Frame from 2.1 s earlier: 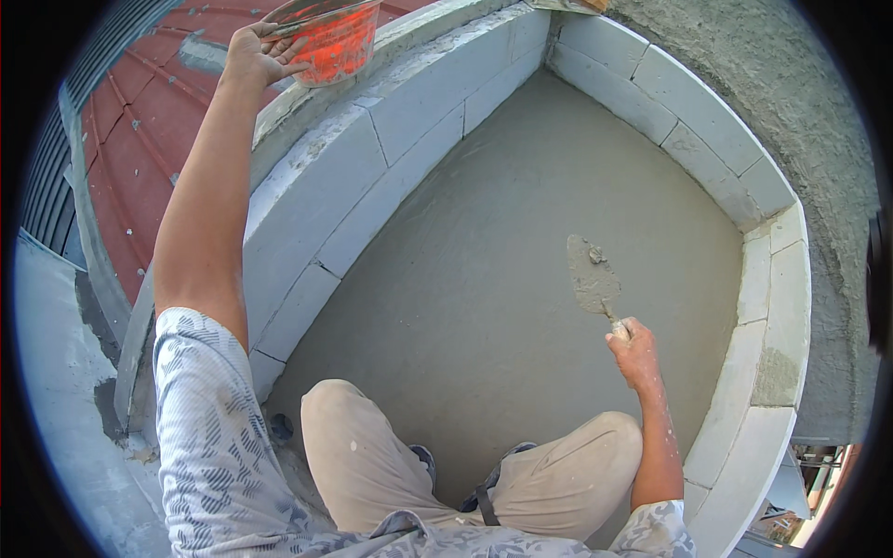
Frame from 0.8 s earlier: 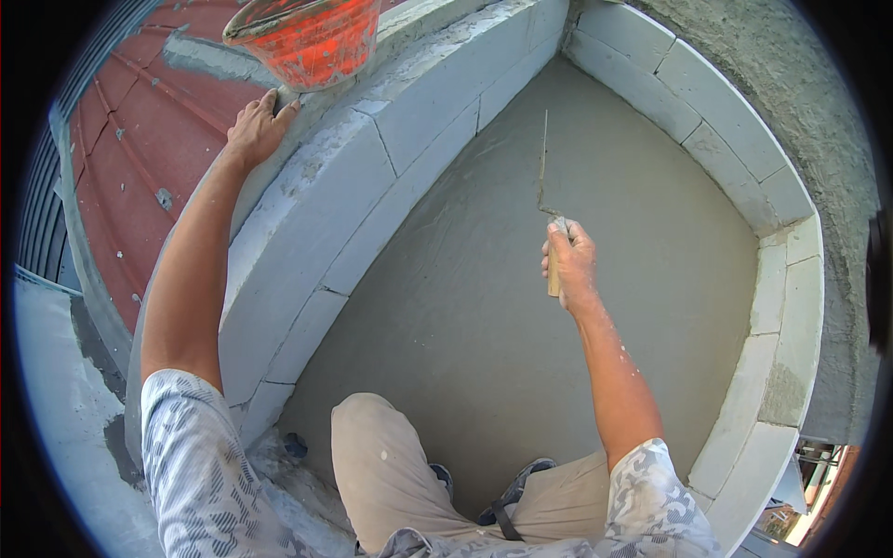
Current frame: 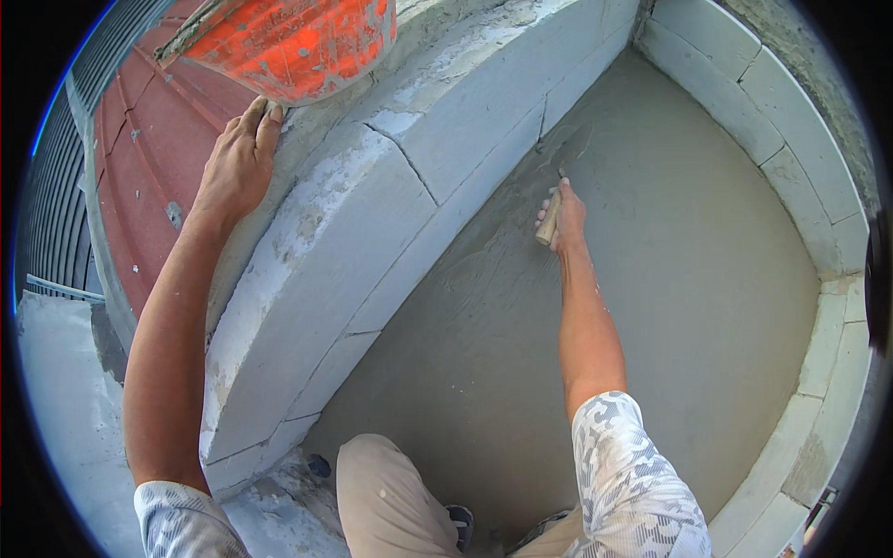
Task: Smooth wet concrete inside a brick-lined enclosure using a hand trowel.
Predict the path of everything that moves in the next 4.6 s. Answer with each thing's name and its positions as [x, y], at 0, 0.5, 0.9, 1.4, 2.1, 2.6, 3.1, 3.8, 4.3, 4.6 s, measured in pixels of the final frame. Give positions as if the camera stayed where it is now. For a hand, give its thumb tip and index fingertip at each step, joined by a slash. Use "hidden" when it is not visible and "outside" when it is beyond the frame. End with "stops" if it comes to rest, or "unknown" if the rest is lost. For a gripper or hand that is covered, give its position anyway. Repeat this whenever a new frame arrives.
pointed steel trowel with wooden handle: [561, 156] [565, 162] [548, 163] [538, 161] [537, 177] [555, 173] [554, 177] [496, 254] [440, 335] [488, 274]
left hand: [274, 112]/[260, 99] [277, 113]/[261, 100] [276, 110]/[263, 98] [273, 110]/[262, 98] [273, 111]/[263, 96] [274, 112]/[259, 99] [277, 110]/[263, 97] [281, 102]/[276, 87] [281, 104]/[274, 85] [282, 120]/[280, 96]
right hand: [563, 182]/[552, 192] [574, 183]/[567, 190] [558, 188]/[546, 189] [544, 186]/[532, 186] [541, 206]/[528, 211] [553, 206]/[553, 213] [564, 208]/[577, 214] [500, 294]/[513, 292] [478, 364]/[479, 342] [536, 305]/[529, 283]

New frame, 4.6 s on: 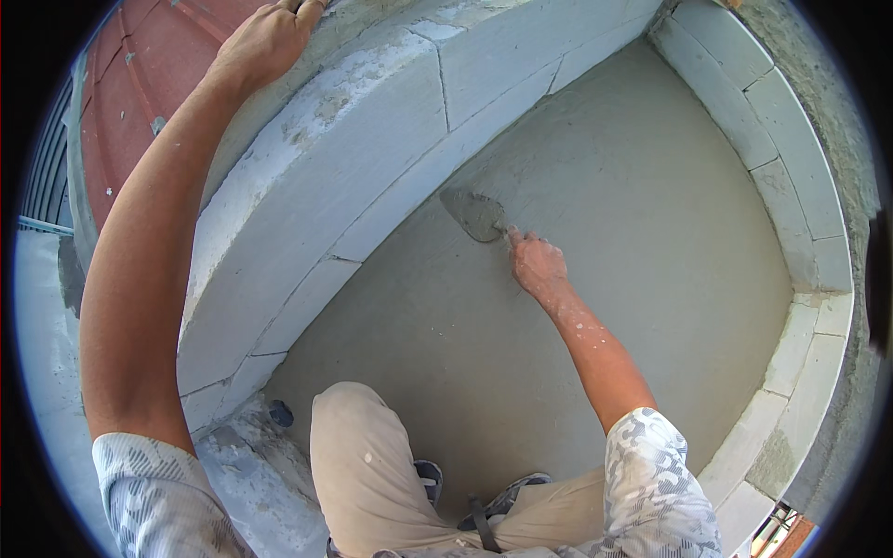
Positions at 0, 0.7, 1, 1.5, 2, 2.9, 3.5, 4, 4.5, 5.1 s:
pointed steel trowel with wooden handle: [477, 216] [528, 174] [571, 165] [513, 192] [554, 160] [460, 252] [599, 172] [602, 178] [600, 142] [666, 190]
left hand: [307, 20]/[307, 1] [303, 28]/[304, 4] [311, 2]/outside [310, 2]/outside [313, 2]/outside [309, 3]/outside [313, 2]/outside [307, 4]/outside [302, 3]/outside [303, 4]/outside
right hand: [523, 252]/[517, 230] [556, 209]/[560, 198] [589, 201]/[594, 196] [560, 234]/[562, 213] [585, 193]/[586, 181] [513, 291]/[515, 268] [612, 208]/[618, 199] [616, 223]/[625, 207] [612, 177]/[616, 161] [660, 224]/[668, 215]

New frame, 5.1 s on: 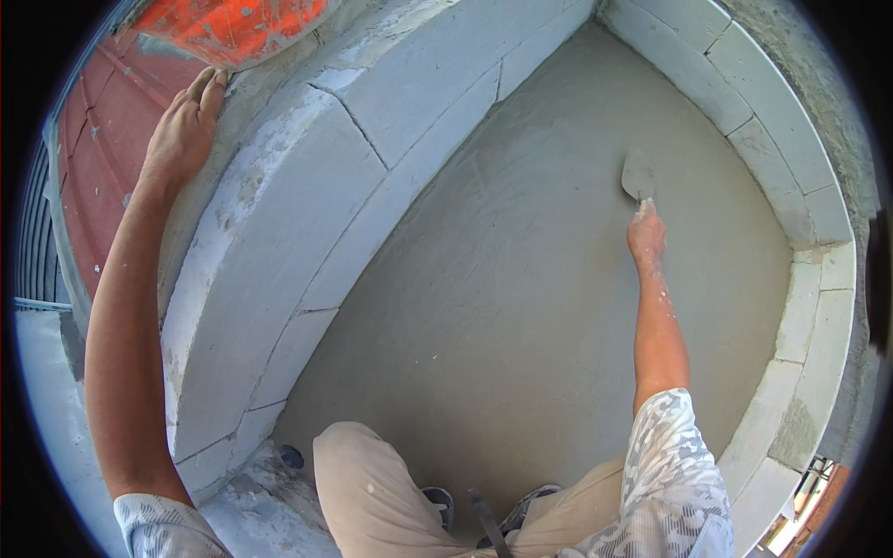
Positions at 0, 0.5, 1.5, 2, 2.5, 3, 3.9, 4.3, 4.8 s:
pointed steel trowel with wooden handle: [638, 177] [584, 167] [522, 160] [610, 137] [573, 115] [521, 125] [554, 127] [573, 131] [643, 194]
right hand: [636, 215]/[644, 202] [593, 208]/[597, 188] [565, 191]/[553, 170] [614, 165]/[618, 153] [577, 143]/[583, 133] [539, 147]/[541, 145] [568, 162]/[564, 143] [570, 162]/[573, 149] [638, 225]/[646, 211]

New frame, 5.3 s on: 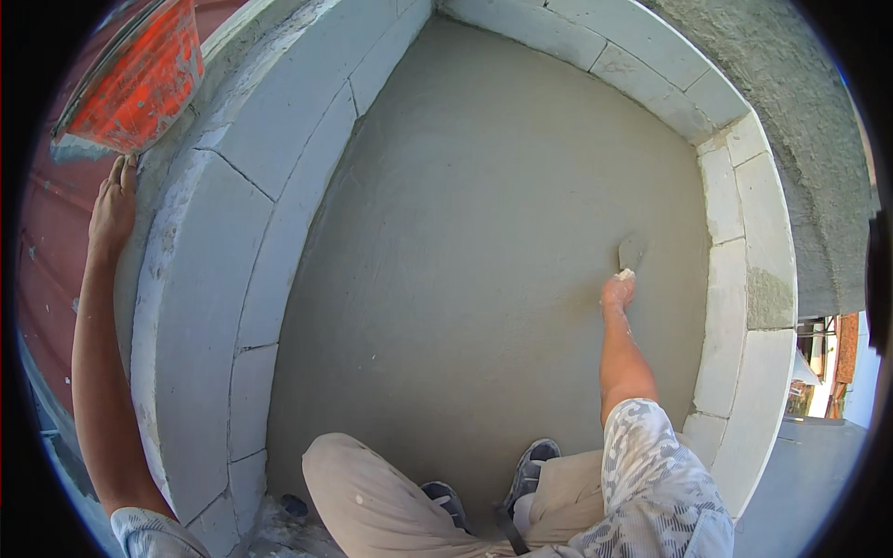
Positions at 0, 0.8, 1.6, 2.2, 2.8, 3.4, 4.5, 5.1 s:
pointed steel trowel with wooden handle: [631, 252] [649, 291] [638, 260] [625, 294] [642, 325] [603, 341] [474, 312] [443, 293]
left hand: [129, 164]/[120, 157] [118, 174]/[115, 162] [118, 172]/[115, 163] [124, 168]/[120, 159] [129, 169]/[125, 160] [127, 161]/[124, 153] [224, 258]/[218, 200] [236, 261]/[219, 201]
right hand: [613, 276]/[622, 273] [631, 307]/[642, 302] [613, 274]/[625, 267] [602, 324]/[616, 313] [615, 344]/[632, 338] [578, 372]/[590, 369] [500, 354]/[511, 343] [480, 323]/[484, 306]

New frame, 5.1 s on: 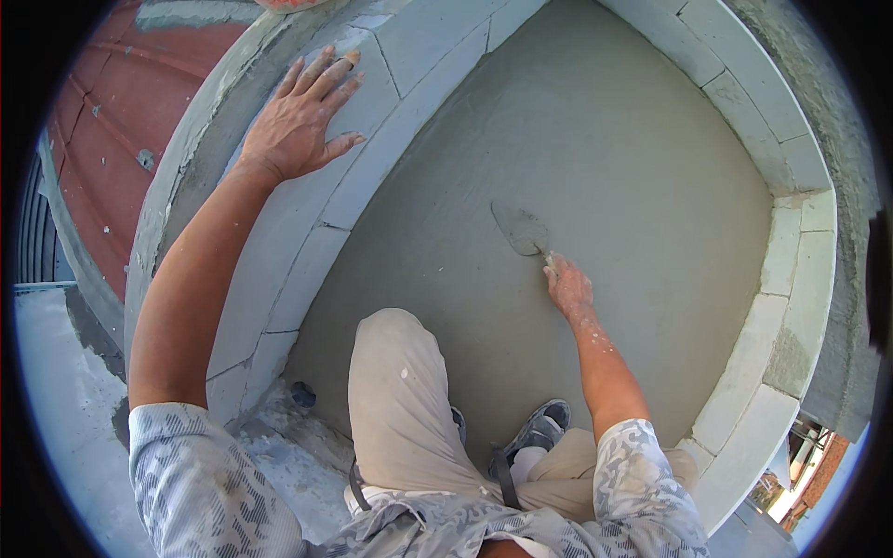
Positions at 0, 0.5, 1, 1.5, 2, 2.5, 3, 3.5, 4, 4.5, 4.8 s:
pointed steel trowel with wooden handle: [522, 230] [443, 245] [450, 275] [466, 301] [514, 273] [623, 335] [618, 343] [697, 298] [682, 360] [633, 327] [638, 459]
left hand: [358, 130]/[360, 72] [358, 138]/[352, 72] [357, 135]/[353, 71] [355, 134]/[353, 69] [353, 126]/[353, 67] [348, 123]/[362, 65] [337, 117]/[350, 62] [327, 112]/[347, 54] [314, 107]/[332, 54] [314, 104]/[324, 51] [322, 103]/[332, 51]
right hand: [546, 269]/[554, 255] [492, 253]/[493, 237] [498, 281]/[503, 270] [511, 316]/[517, 305] [536, 313]/[543, 308] [602, 356]/[604, 362] [600, 369]/[606, 374] [694, 347]/[704, 336] [662, 382]/[670, 380] [625, 370]/[635, 363] [615, 463]/[620, 467]

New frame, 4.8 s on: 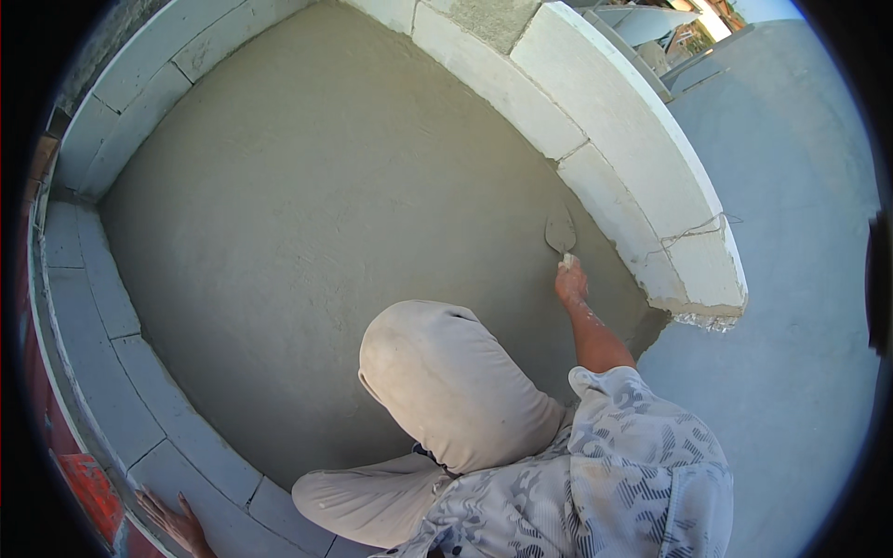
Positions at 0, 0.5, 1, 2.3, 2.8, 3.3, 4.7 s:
pointed steel trowel with wooden handle: [561, 230] [536, 208] [397, 145] [387, 149] [399, 166] [323, 295] [364, 95]
right hand: [553, 263]/[563, 254] [519, 213]/[526, 220] [420, 163]/[428, 162] [399, 184]/[408, 172] [413, 207]/[420, 190] [375, 287]/[366, 261] [410, 152]/[432, 146]

